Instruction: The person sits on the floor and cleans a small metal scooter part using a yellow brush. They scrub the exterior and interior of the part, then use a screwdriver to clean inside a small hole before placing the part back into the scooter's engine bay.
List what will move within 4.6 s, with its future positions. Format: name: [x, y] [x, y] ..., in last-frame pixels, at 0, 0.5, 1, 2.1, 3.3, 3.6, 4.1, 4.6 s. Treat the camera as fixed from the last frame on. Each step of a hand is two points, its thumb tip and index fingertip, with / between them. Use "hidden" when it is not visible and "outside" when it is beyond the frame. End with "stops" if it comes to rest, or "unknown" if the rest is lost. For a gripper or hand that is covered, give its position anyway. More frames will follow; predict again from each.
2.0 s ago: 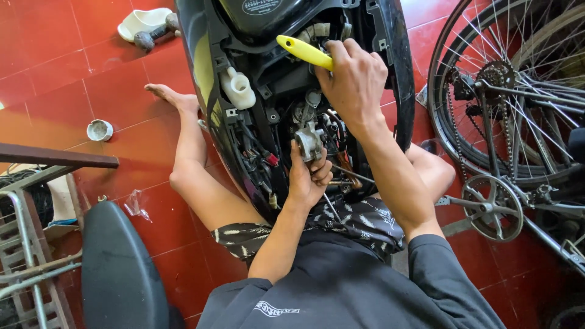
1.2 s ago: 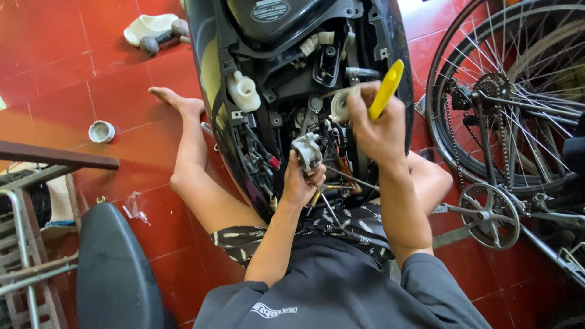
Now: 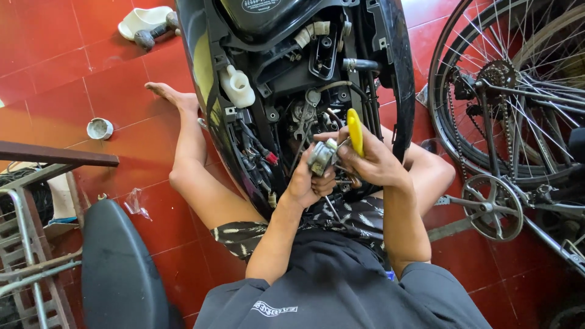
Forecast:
yellow-handled brush: [356, 135] [349, 137] [356, 133] [359, 144] [393, 137] [407, 165] [378, 177] [372, 184]
grey cast metal valve body: [320, 158] [322, 154] [326, 151] [324, 160] [339, 161] stops
round metal cap with spout: [334, 149] [337, 145] [344, 144] [344, 155] [324, 161] [326, 160] [325, 165] [324, 167]
left hand: [305, 145]/[322, 176] [308, 147]/[315, 183] [303, 145]/[323, 168] [327, 162]/[308, 178] [315, 147]/[325, 162] [316, 147]/[325, 163] [320, 140]/[329, 161] [319, 145]/[323, 168]
right hand: [343, 149]/[343, 148] [331, 150]/[331, 140] [339, 143]/[341, 135] [346, 151]/[348, 150] [367, 141]/[353, 144] [392, 167]/[374, 145] [346, 168]/[341, 170] [337, 175]/[339, 163]

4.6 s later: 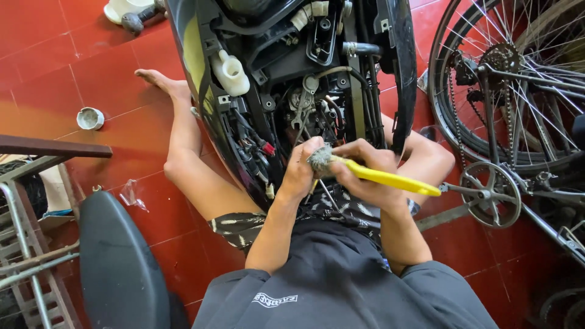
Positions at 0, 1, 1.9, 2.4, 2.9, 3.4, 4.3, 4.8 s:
yellow-handled brush: [371, 174] [367, 167] [363, 174] [381, 175] [376, 157] [378, 156] [340, 172] [340, 172]
round metal cap with spout: [321, 157] [320, 154] [318, 160] [316, 157] [324, 156] [284, 135] [301, 138] [321, 151]
left hand: [316, 134]/[320, 158] [312, 129]/[320, 153] [314, 134]/[316, 158] [311, 143]/[312, 163] [336, 157]/[325, 155] [275, 130]/[281, 150] [288, 130]/[295, 149] [327, 143]/[328, 156]
right hand: [335, 166]/[336, 153] [330, 155]/[343, 173] [328, 168]/[347, 183] [358, 144]/[368, 169] [361, 136]/[346, 143] [359, 147]/[365, 138] [351, 164]/[350, 146] [322, 163]/[326, 133]

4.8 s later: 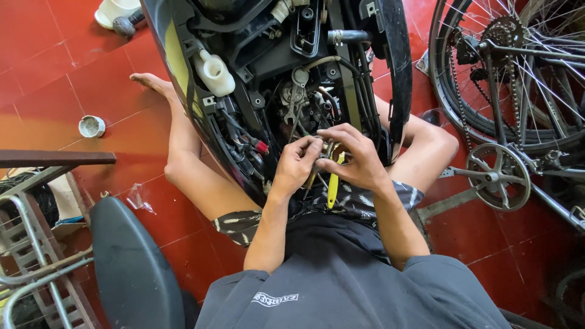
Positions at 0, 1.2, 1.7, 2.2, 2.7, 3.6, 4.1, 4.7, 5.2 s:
grey cast metal valve body: [324, 151] hidden hidden hidden hidden [317, 149] [327, 144] [316, 151] [308, 152]
round metal cap with spout: [315, 148] [298, 132] [305, 133] [308, 131] [311, 135] [328, 141] [347, 132] [335, 147] [321, 152]
left hand: [321, 140]/[323, 153] [289, 130]/[312, 123] [296, 134]/[317, 119] [296, 130]/[317, 113] [303, 130]/[321, 120] [312, 162]/[310, 140] [322, 160]/[320, 137] [295, 151]/[312, 122] [281, 134]/[311, 128]
right hand: [317, 161]/[319, 130] [305, 169]/[309, 160] [309, 170]/[308, 162] [338, 144]/[335, 140] [340, 141]/[337, 132] [331, 141]/[328, 132] [356, 126]/[350, 120] [345, 152]/[345, 141] [327, 156]/[319, 146]

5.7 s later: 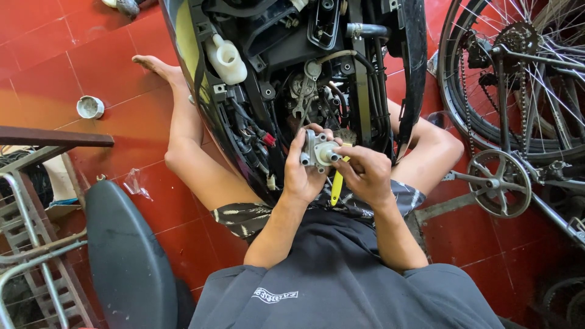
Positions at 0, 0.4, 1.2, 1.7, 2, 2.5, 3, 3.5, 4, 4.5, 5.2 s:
left hand: [300, 130]/[318, 128] [297, 132]/[314, 131] [297, 136]/[314, 134] [300, 130]/[317, 129] [302, 133]/[318, 131] [298, 136]/[315, 134] [296, 136]/[312, 133] [300, 138]/[316, 136] stops
right hand: [334, 159]/[336, 146] [329, 161]/[333, 151] [329, 164]/[329, 152] [340, 158]/[333, 144] [332, 163]/[325, 148] [327, 166]/[326, 151] [334, 160]/[347, 153] [325, 161]/[336, 156] [323, 166]/[339, 152] [325, 157]/[328, 146] [330, 161]/[329, 150]

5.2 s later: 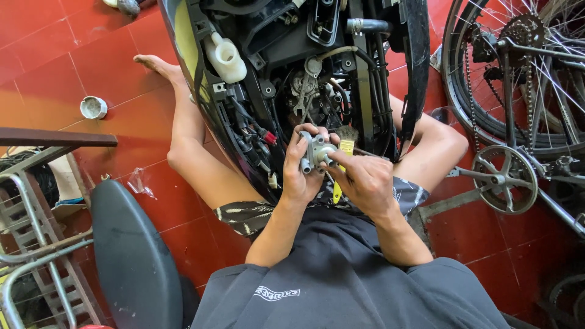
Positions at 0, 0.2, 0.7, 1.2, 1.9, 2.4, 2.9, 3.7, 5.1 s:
left hand: [302, 138]/[314, 131] [303, 139]/[314, 132] [303, 141]/[313, 133] [303, 134]/[315, 129] [303, 137]/[313, 132] [302, 141]/[312, 134] [302, 140]/[312, 134] [302, 142]/[314, 134] [309, 154]/[297, 127]
right hand: [330, 159]/[328, 147] [331, 161]/[330, 150] [330, 160]/[331, 150] [340, 165]/[325, 154] [336, 162]/[328, 146] [336, 162]/[331, 148] [335, 162]/[332, 149] [337, 162]/[332, 150] [334, 157]/[332, 146]

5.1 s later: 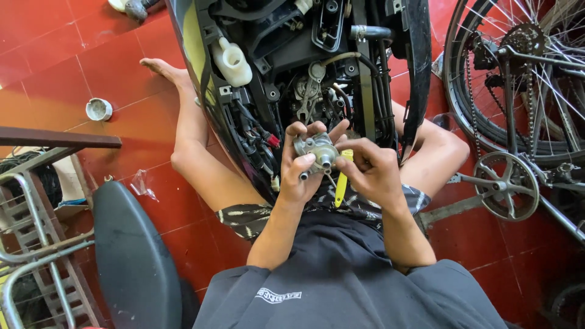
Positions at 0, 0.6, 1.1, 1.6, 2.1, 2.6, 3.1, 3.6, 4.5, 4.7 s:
grey cast metal valve body: [314, 152] [312, 153] [325, 137] [324, 149] [325, 141] [328, 140] [327, 143] stops
round metal cap with spout: [324, 155] [370, 141] [353, 139] [348, 146] [328, 152] [326, 151] [324, 154] stops
left hand: [311, 156]/[300, 129] [298, 150]/[301, 135] [311, 138]/[320, 109] [309, 135]/[325, 114] [294, 134]/[323, 113] [306, 146]/[326, 114] [307, 150]/[328, 114] [306, 153]/[326, 120] stops
right hand: [336, 160]/[334, 148] [378, 131]/[373, 141] [361, 136]/[354, 142] [363, 139]/[359, 146] [342, 149]/[342, 151] [343, 146]/[348, 146] [330, 160]/[335, 142] [328, 163]/[335, 146] stops

